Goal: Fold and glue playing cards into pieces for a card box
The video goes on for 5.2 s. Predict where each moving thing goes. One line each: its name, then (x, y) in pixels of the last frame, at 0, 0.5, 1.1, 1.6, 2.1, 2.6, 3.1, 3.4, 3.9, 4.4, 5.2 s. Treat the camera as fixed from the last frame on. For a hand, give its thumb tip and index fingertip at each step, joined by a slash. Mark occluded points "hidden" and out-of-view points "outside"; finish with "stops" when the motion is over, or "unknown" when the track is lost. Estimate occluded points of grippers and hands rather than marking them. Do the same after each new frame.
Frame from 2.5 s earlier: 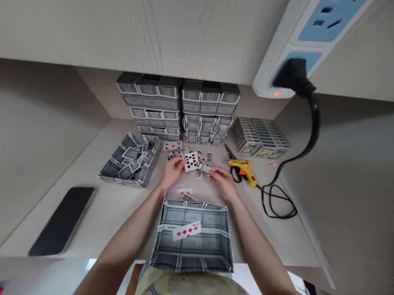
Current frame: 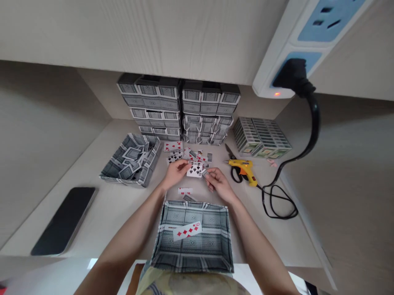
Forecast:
ten of spades playing card: (196, 169) (196, 173) (198, 176) (197, 178) (198, 185) (198, 187) (198, 188) (198, 185) (185, 154) (134, 146) hidden
left hand: (192, 166)/(190, 167) (194, 168)/(192, 169) (197, 173)/(199, 172) (200, 174)/(201, 175) (203, 182)/(202, 183) (205, 187)/(199, 186) (203, 186)/(197, 184) (204, 183)/(197, 181) (183, 150)/(181, 154) (131, 142)/(130, 144) (170, 155)/(171, 152)
right hand: (207, 176)/(206, 172) (206, 175)/(206, 171) (208, 176)/(209, 170) (208, 179)/(207, 172) (207, 181)/(207, 177) (207, 183)/(208, 180) (206, 183)/(208, 180) (206, 179)/(207, 172) (212, 175)/(212, 174) (211, 176)/(210, 175) (239, 169)/(252, 169)

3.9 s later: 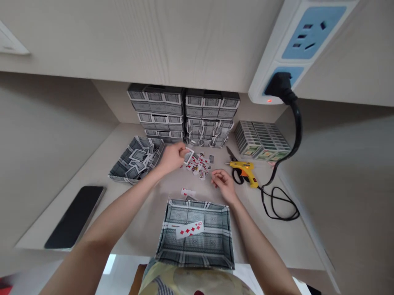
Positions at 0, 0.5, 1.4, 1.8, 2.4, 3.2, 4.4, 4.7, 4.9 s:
yellow hot glue gun: (245, 169) (245, 169) (243, 167) (240, 166) (235, 165) (228, 168) (244, 166) (243, 169) (241, 169)
ten of spades playing card: (187, 156) (140, 147) hidden hidden hidden hidden hidden hidden hidden
eight of spades playing card: (178, 160) (178, 160) (178, 160) (182, 158) (197, 163) (204, 168) (190, 156) (184, 153) (184, 153)
left hand: (186, 152)/(183, 155) (137, 144)/(136, 146) (173, 156)/(174, 154) (176, 158)/(183, 151) (196, 161)/(195, 162) (201, 167)/(199, 169) (187, 157)/(185, 157) (182, 155)/(179, 155) (182, 155)/(180, 156)
right hand: (213, 176)/(213, 175) (212, 177)/(211, 176) (240, 170)/(252, 170) unknown

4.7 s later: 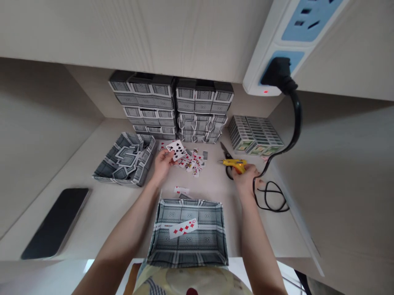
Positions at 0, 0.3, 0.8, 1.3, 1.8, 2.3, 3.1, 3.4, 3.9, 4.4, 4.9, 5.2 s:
eight of spades playing card: (177, 150) (177, 150) (179, 152) (182, 154) (185, 157) (190, 166) (194, 174) (195, 177) stops
red-patterned card strip: hidden hidden (195, 166) (198, 167) (199, 166) (200, 167) (203, 169) (204, 169) (203, 171) (199, 169) (201, 167) (201, 164)
left hand: (175, 152)/(172, 153) (175, 152)/(172, 153) (176, 153)/(174, 153) (179, 154)/(176, 155) (182, 157)/(180, 158) (188, 161)/(186, 163) (194, 169)/(193, 166) (197, 173)/(198, 171) (199, 176)/(197, 177) (196, 173)/(191, 175) (199, 171)/(195, 178) (198, 169)/(194, 177)
right hand: (234, 169)/(245, 168) (229, 165)/(239, 165) (199, 172)/(196, 169) (200, 172)/(203, 168) (204, 173)/(205, 167) (205, 171)/(206, 166) (206, 173)/(205, 167) (205, 170)/(206, 166) (203, 170)/(202, 169) (200, 171)/(199, 167) (197, 174)/(199, 179) (197, 173)/(198, 177)

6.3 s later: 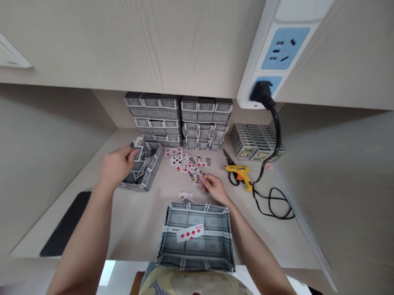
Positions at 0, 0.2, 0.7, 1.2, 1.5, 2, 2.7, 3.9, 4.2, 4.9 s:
yellow hot glue gun: (241, 172) (241, 172) (241, 172) (239, 170) (239, 170) (231, 168) (224, 170) (243, 167) (242, 168) (240, 170)
seven of spades playing card: (177, 161) (177, 161) (181, 158) (185, 154) (187, 153) (196, 165) (200, 170) (190, 163) stops
left hand: (138, 152)/(132, 158) (140, 156)/(130, 161) (179, 155)/(183, 154) (175, 151)/(176, 152) (184, 149)/(184, 144) (196, 163)/(193, 167) (198, 168)/(194, 170) (188, 161)/(185, 164) stops
right hand: (201, 178)/(202, 184) (201, 179)/(201, 184) (216, 174)/(216, 172) (236, 172)/(249, 172) (235, 175)/(245, 175) (228, 172)/(233, 174) (223, 175)/(226, 171) (238, 172)/(245, 169) unknown

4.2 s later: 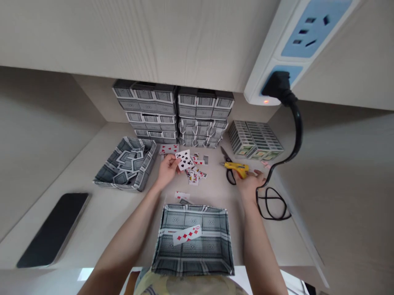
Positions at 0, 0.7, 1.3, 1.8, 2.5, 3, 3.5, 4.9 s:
seven of spades playing card: (184, 160) (186, 161) (187, 165) (191, 172) (196, 178) (197, 178) (196, 182) (196, 183)
left hand: (182, 159)/(177, 161) (184, 161)/(180, 163) (184, 163)/(182, 165) (188, 167)/(187, 168) (192, 177)/(196, 174) (196, 172)/(197, 174) (199, 178)/(199, 178) (200, 175)/(196, 182)

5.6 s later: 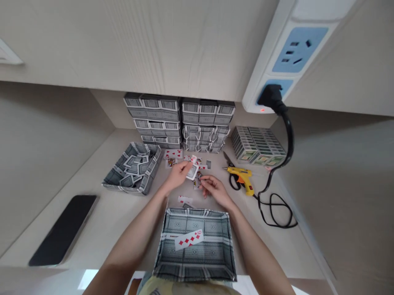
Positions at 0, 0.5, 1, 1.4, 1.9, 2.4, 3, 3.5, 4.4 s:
yellow hot glue gun: (242, 175) (242, 175) (242, 175) (241, 173) (240, 169) (227, 176) (224, 175) (225, 174) (228, 174)
seven of spades playing card: (192, 171) (127, 155) hidden hidden hidden hidden hidden hidden hidden
red-patterned card strip: (194, 161) (128, 144) (134, 157) stops
queen of spades playing card: (171, 162) (171, 162) (171, 162) (179, 166) (189, 171) (194, 171) (199, 173) stops
left hand: (192, 165)/(188, 174) (130, 152)/(122, 161) (168, 159)/(169, 156) (173, 157)/(176, 152) (189, 166)/(188, 159) (191, 169)/(192, 158) (197, 170)/(197, 170) (198, 170)/(195, 172) (195, 171)/(194, 169)
right hand: (203, 183)/(201, 180) (203, 184)/(202, 184) (217, 178)/(220, 180) (235, 175)/(248, 176) (238, 176)/(248, 174) (223, 179)/(233, 175) (221, 178)/(229, 174) (223, 179)/(230, 172) (227, 178)/(233, 176)

